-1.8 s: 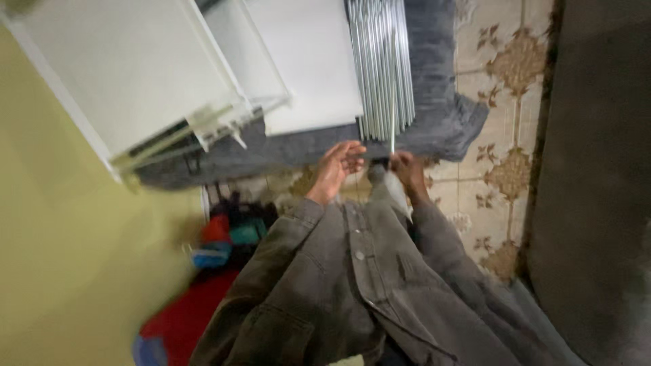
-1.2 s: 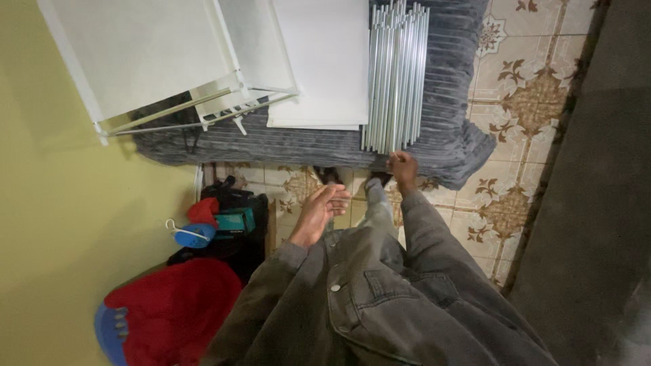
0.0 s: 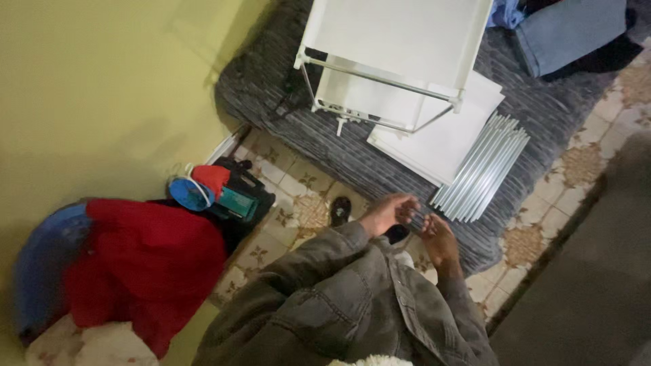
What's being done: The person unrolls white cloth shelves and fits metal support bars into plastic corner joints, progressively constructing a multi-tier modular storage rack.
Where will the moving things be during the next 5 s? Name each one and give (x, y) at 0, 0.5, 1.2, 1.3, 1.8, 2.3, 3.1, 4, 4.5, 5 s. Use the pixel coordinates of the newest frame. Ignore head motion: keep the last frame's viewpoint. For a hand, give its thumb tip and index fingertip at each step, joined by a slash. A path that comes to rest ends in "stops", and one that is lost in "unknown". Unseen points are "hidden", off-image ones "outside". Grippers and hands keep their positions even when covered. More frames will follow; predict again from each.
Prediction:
left hand: (403, 196)/(412, 199) (351, 191)/(361, 190) (356, 195)/(363, 205) (364, 202)/(369, 216) (352, 205)/(348, 220) (342, 202)/(337, 214) (338, 204)/(335, 213) (356, 204)/(351, 214) (357, 179)/(349, 191) (355, 161)/(346, 177)
right hand: (437, 217)/(433, 216) (445, 216)/(431, 216) (434, 214)/(426, 217) (435, 211)/(425, 212) (414, 202)/(413, 214) (372, 221)/(383, 234) (392, 205)/(398, 217) (387, 196)/(390, 210) (399, 207)/(406, 224) (395, 203)/(403, 221)

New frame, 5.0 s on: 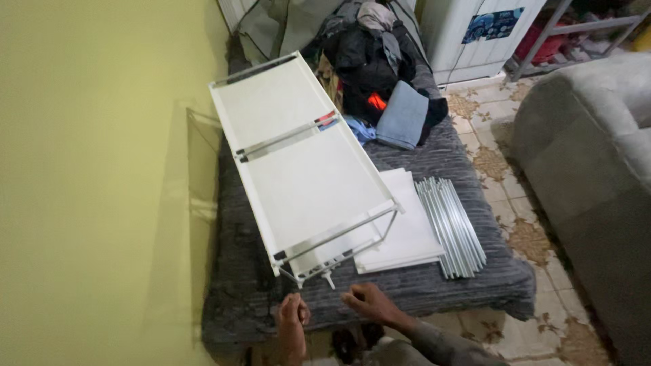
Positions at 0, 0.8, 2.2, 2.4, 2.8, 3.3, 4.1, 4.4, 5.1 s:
white cloth shelf rack with metal bars: (295, 155) (295, 155) (298, 212) (315, 209) (318, 197) (337, 207) (336, 208) (337, 213) (340, 219)
left hand: (294, 292)/(298, 310) (255, 320)/(268, 325) (306, 284)/(312, 295) (307, 282)/(311, 280) (298, 275)/(312, 277) (297, 269)/(310, 273) (299, 265)/(308, 276) stops
right hand: (344, 295)/(364, 302) (314, 300)/(325, 310) (308, 324)/(307, 308) (312, 297)/(306, 293) (303, 295)/(297, 291) (311, 288)/(308, 281) (312, 286)/(308, 277) (311, 288)/(306, 278) (314, 292)/(306, 280)

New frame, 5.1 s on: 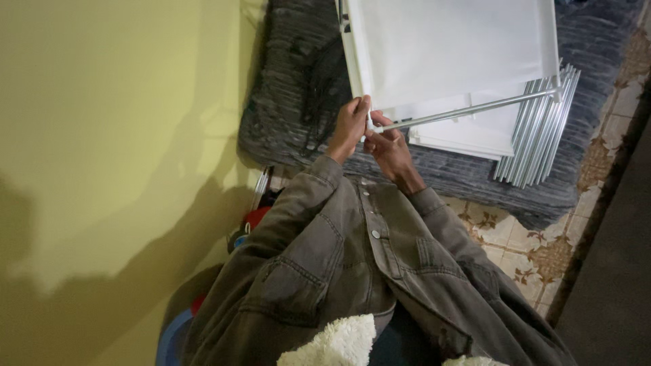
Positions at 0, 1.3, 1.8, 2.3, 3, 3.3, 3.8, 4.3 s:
white cloth shelf rack with metal bars: (448, 53) (429, 39) (376, 65) (382, 49) (409, 13) (409, 13) outside outside
left hand: (367, 98)/(370, 115) (370, 125)/(374, 130) (309, 109)/(320, 110) (318, 112)/(320, 117) (463, 116)/(458, 112) (452, 102)/(452, 104) (461, 63)/(456, 64) (455, 54)/(455, 49)
right hand: (369, 132)/(367, 114) (378, 141)/(371, 132) (387, 141)/(376, 144) (387, 137)/(375, 141) (487, 112)/(489, 107) (489, 90)/(496, 79) (468, 64)/(459, 56) (483, 21)/(465, 40)

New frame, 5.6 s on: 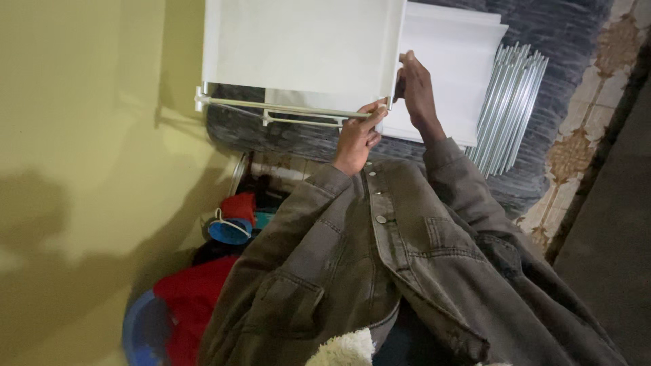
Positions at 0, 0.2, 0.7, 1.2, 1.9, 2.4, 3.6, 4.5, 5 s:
white cloth shelf rack with metal bars: (303, 46) (305, 48) (307, 40) (309, 5) (300, 12) (306, 7) (312, 33) (352, 22) (364, 36)
left hand: (379, 112)/(384, 103) (385, 107)/(388, 92) (395, 82)/(403, 62) (369, 96)/(381, 89) (379, 94)/(386, 95) (381, 103)/(389, 109) (384, 105)/(395, 103) (373, 107)/(384, 104) (342, 132)/(348, 124)
right hand: (408, 54)/(392, 66) (411, 89)/(403, 89) (390, 121)/(388, 110) (391, 109)/(388, 108) (405, 89)/(407, 82) (387, 73)/(384, 93) (399, 96)/(389, 81) (393, 111)/(383, 96) (437, 80)/(421, 88)

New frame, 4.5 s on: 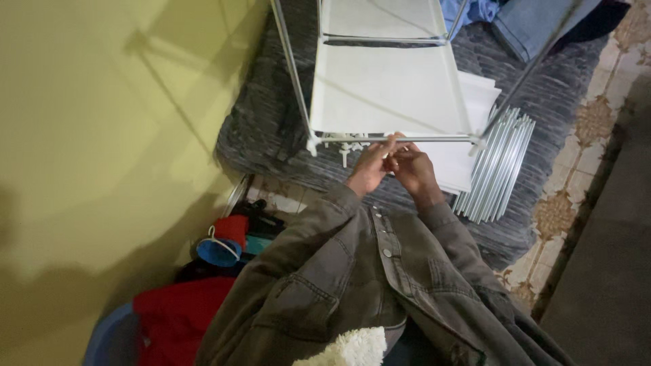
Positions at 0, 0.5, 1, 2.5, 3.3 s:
white cloth shelf rack with metal bars: (387, 61) (401, 74) (433, 100) (462, 110) (460, 114)
left hand: (388, 139)/(397, 139) (353, 159)/(359, 154) (365, 154)/(376, 159) (397, 165)/(402, 171) (394, 167)/(401, 173)
right hand: (404, 147)/(397, 133) (449, 127)/(434, 131) (452, 146)/(440, 149) (412, 172)/(407, 174) (411, 175)/(406, 181)

